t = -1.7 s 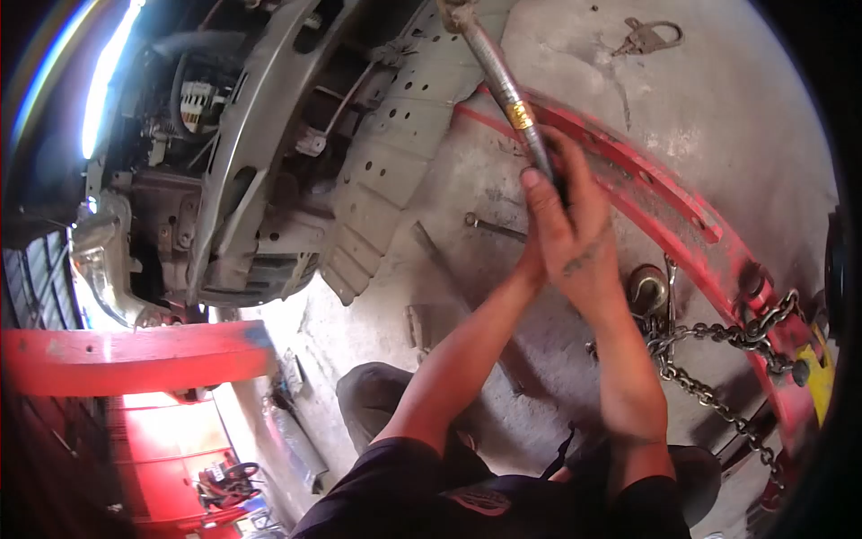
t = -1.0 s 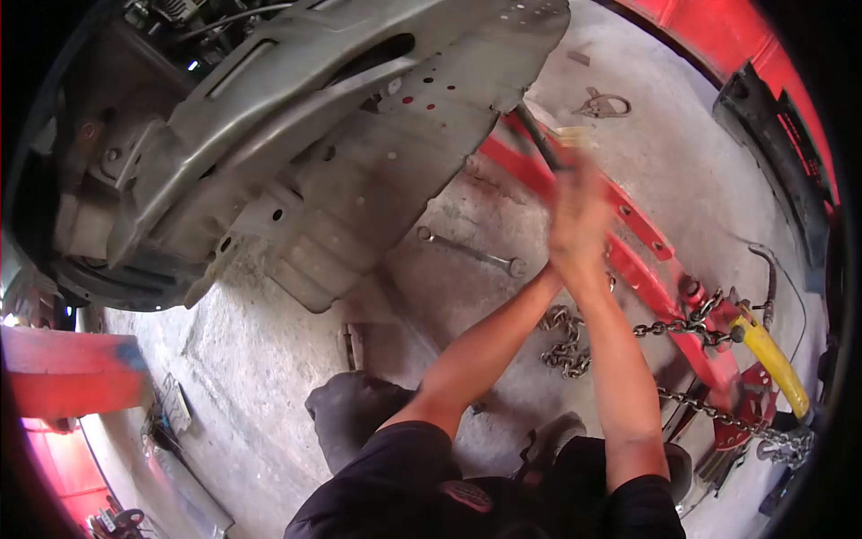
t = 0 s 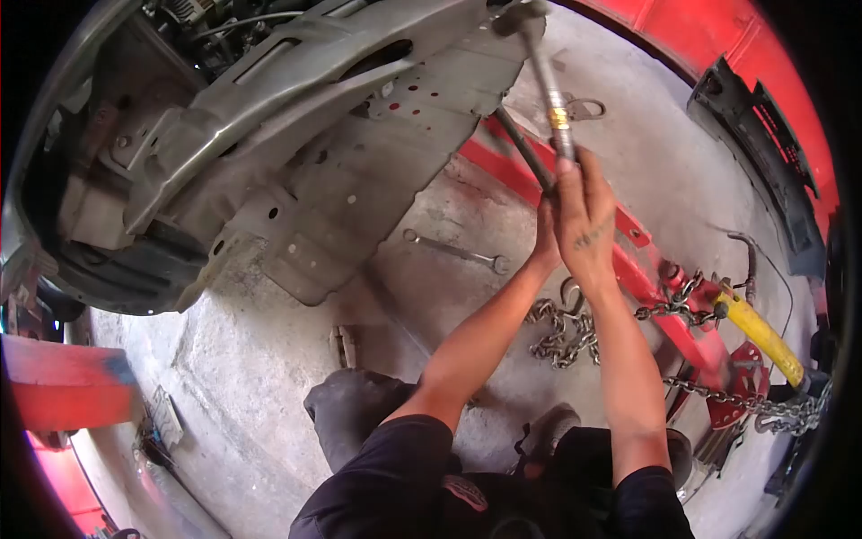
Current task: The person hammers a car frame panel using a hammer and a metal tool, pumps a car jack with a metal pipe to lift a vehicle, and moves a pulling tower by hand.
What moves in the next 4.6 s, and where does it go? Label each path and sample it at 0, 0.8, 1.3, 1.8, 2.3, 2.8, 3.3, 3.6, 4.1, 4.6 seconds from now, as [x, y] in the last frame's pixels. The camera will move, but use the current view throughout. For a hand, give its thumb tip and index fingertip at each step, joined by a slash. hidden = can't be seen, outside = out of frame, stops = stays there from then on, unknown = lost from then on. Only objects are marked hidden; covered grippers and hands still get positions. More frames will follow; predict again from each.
ball-peen hammer with yellow label: [554, 101] [570, 119] [534, 112] [567, 124] [539, 84] [601, 57] [626, 45] [565, 56] [544, 74] [545, 76]
left hand: [569, 192]/[576, 198] [574, 185]/[568, 190] [575, 189]/[569, 182] [559, 185]/[559, 180] [567, 203]/[555, 185] [567, 202]/[554, 185] [569, 202]/[554, 184] [565, 197]/[550, 181] [567, 208]/[555, 195] [565, 206]/[552, 191]
right hand: [567, 159]/[561, 149] [577, 161]/[575, 160] [551, 134]/[556, 131] [569, 136]/[559, 144] [555, 95]/[560, 102] [574, 91]/[583, 93] [603, 76]/[606, 77] [571, 84]/[580, 92] [559, 102]/[568, 106] [559, 99]/[570, 99]

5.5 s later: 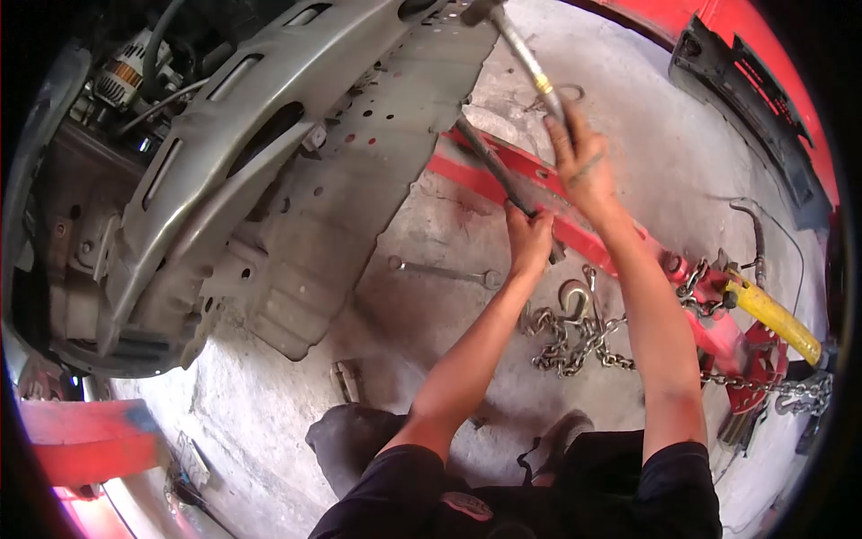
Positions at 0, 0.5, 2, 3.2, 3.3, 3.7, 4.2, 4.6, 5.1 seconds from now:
ball-peen hammer with yellow label: [533, 70] [568, 155] [506, 169] [502, 181] [481, 156] [472, 140] [522, 258] [516, 303] [528, 278]
heavy hammer with dark metal handle: [494, 167] [489, 169] [461, 298] stops
left hand: [548, 212]/[533, 195] [540, 218]/[530, 203] [401, 231]/[383, 194] [380, 249]/[380, 197] [378, 249]/[381, 196] [384, 251]/[382, 198] [431, 249]/[428, 224] [465, 280]/[457, 280] [467, 90]/[455, 81]
right hand: [548, 124]/[555, 110] [574, 199]/[571, 198] [508, 208]/[507, 197] [501, 231]/[514, 207] [487, 207]/[503, 178] [477, 189]/[494, 163] [522, 291]/[528, 283] [519, 329]/[520, 326] [548, 291]/[548, 284]

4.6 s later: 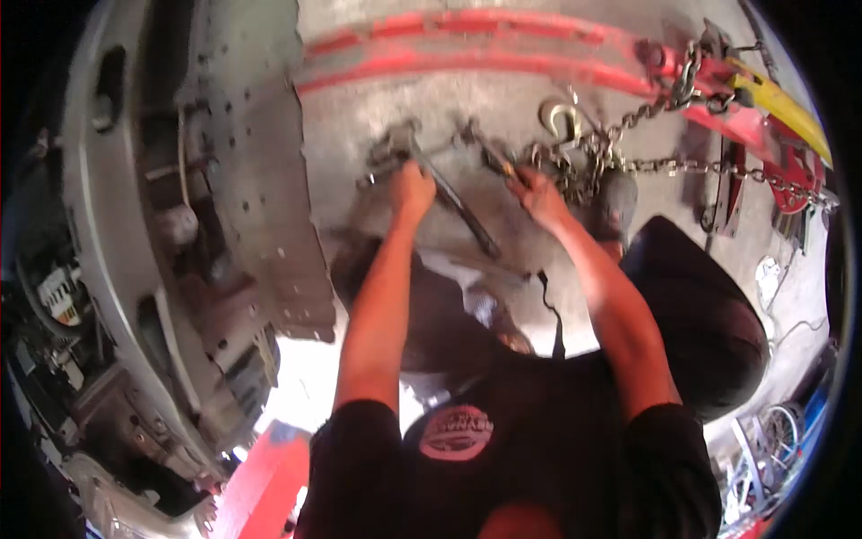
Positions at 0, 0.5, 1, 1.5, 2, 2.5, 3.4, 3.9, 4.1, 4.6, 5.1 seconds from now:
ball-peen hammer with yellow label: [496, 158] [486, 143] outside outside outside outside outside outside outside [361, 64] [463, 157]
small metal dolly block: outside outside outside outside outside outside outside outside outside [402, 132] [237, 75]
left hand: [431, 168]/[424, 170] [268, 29]/[255, 28] [317, 17]/[283, 7] [314, 24]/[282, 7] [316, 18]/[284, 0] [321, 31]/[289, 15] [320, 31]/[289, 14] [313, 23]/[280, 4] [311, 19]/[279, 4] [345, 89]/[386, 59] [252, 76]/[231, 73]
right hand: [512, 185]/[514, 177] [515, 147]/[513, 136] outside [569, 11]/[580, 14] outside outside outside outside outside [400, 127]/[395, 89] [468, 187]/[478, 167]

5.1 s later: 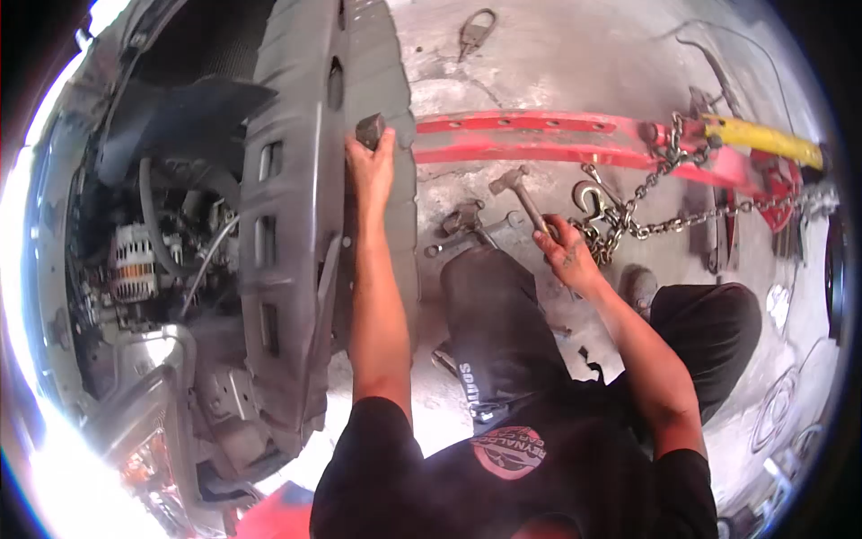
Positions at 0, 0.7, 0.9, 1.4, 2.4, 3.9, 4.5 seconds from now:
ball-peen hammer with yellow label: [532, 212] [462, 209] [437, 177] [448, 202] [430, 187] [458, 207] [448, 201]
small metal dolly block: [369, 131] [399, 128] [402, 129] [394, 134] [387, 135] [392, 137] [395, 137]
left hand: [390, 133]/[366, 127] [399, 125]/[394, 115] [405, 123]/[401, 112] [399, 134]/[391, 122] [400, 136]/[393, 124] [393, 134]/[390, 121] [401, 140]/[393, 130]
right hand: [537, 230]/[540, 221] [464, 215]/[452, 215] [445, 191]/[428, 197] [456, 210]/[444, 215] [456, 202]/[440, 210] [460, 211]/[448, 219] [458, 215]/[450, 225]

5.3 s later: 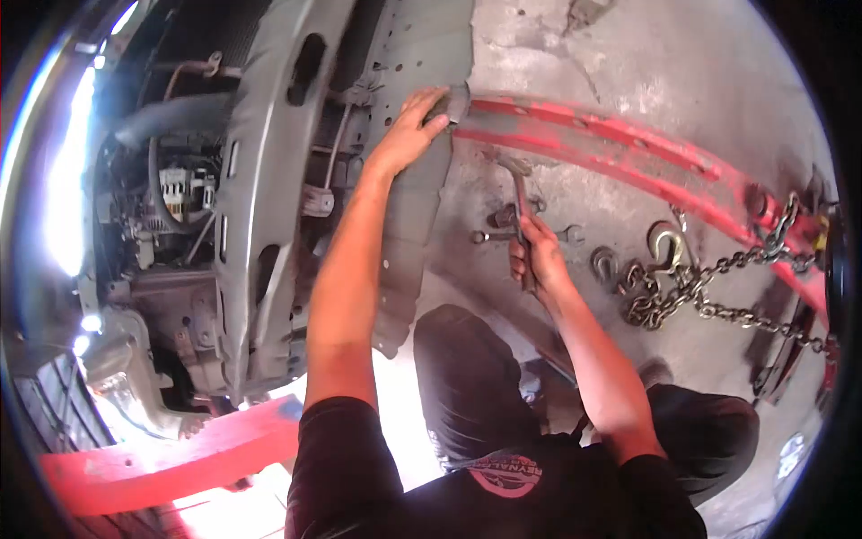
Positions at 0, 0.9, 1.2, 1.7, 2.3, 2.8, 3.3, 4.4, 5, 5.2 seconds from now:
ball-peen hammer with yellow label: [521, 205] [505, 231] [502, 226] [516, 219] [467, 214] [493, 219] [466, 217] [508, 179] [500, 169] [482, 170]
small metal dolly block: [454, 104] [414, 152] [436, 162] [440, 149] [431, 146] [426, 146] [421, 147] [445, 94] [452, 99] [453, 96]
left hand: [446, 120]/[444, 94] [423, 154]/[413, 148] [448, 167]/[425, 157] [437, 138]/[421, 147] [430, 141]/[421, 149] [427, 143]/[420, 152] [425, 143]/[418, 152] [444, 105]/[434, 83] [442, 85]/[428, 74] [451, 84]/[431, 73]
right hand: [523, 220]/[513, 222] [504, 250]/[511, 239] [502, 238]/[502, 249] [505, 227]/[505, 237] [462, 222]/[466, 233] [466, 221]/[468, 228] [452, 227]/[458, 237] [497, 192]/[490, 204] [494, 174]/[481, 184] [482, 176]/[470, 186]

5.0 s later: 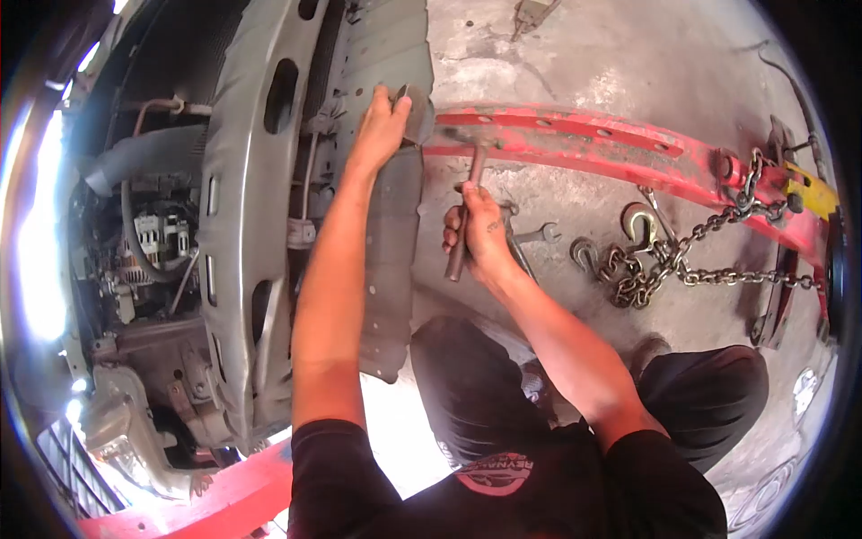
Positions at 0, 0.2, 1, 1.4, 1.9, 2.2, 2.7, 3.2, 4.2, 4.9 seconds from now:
ball-peen hammer with yellow label: [474, 178] [457, 181] [491, 178] [532, 144] [482, 161] [532, 135] [502, 181] [455, 171] [519, 196] [481, 160]
left hand: [406, 103]/[390, 95] [414, 102]/[393, 93] [404, 102]/[392, 93] [407, 90]/[395, 76] [410, 93]/[396, 79] [410, 90]/[396, 77] [411, 91]/[397, 74] [409, 93]/[401, 77] [410, 89]/[397, 78] [410, 85]/[398, 77]
right hand: [469, 184]/[457, 195] [458, 187]/[447, 199] [487, 189]/[480, 197] [515, 156]/[516, 150] [490, 151]/[488, 157] [507, 141]/[507, 138] [492, 191]/[486, 200] [465, 187]/[461, 197] [498, 191]/[490, 202] [474, 181]/[473, 192]

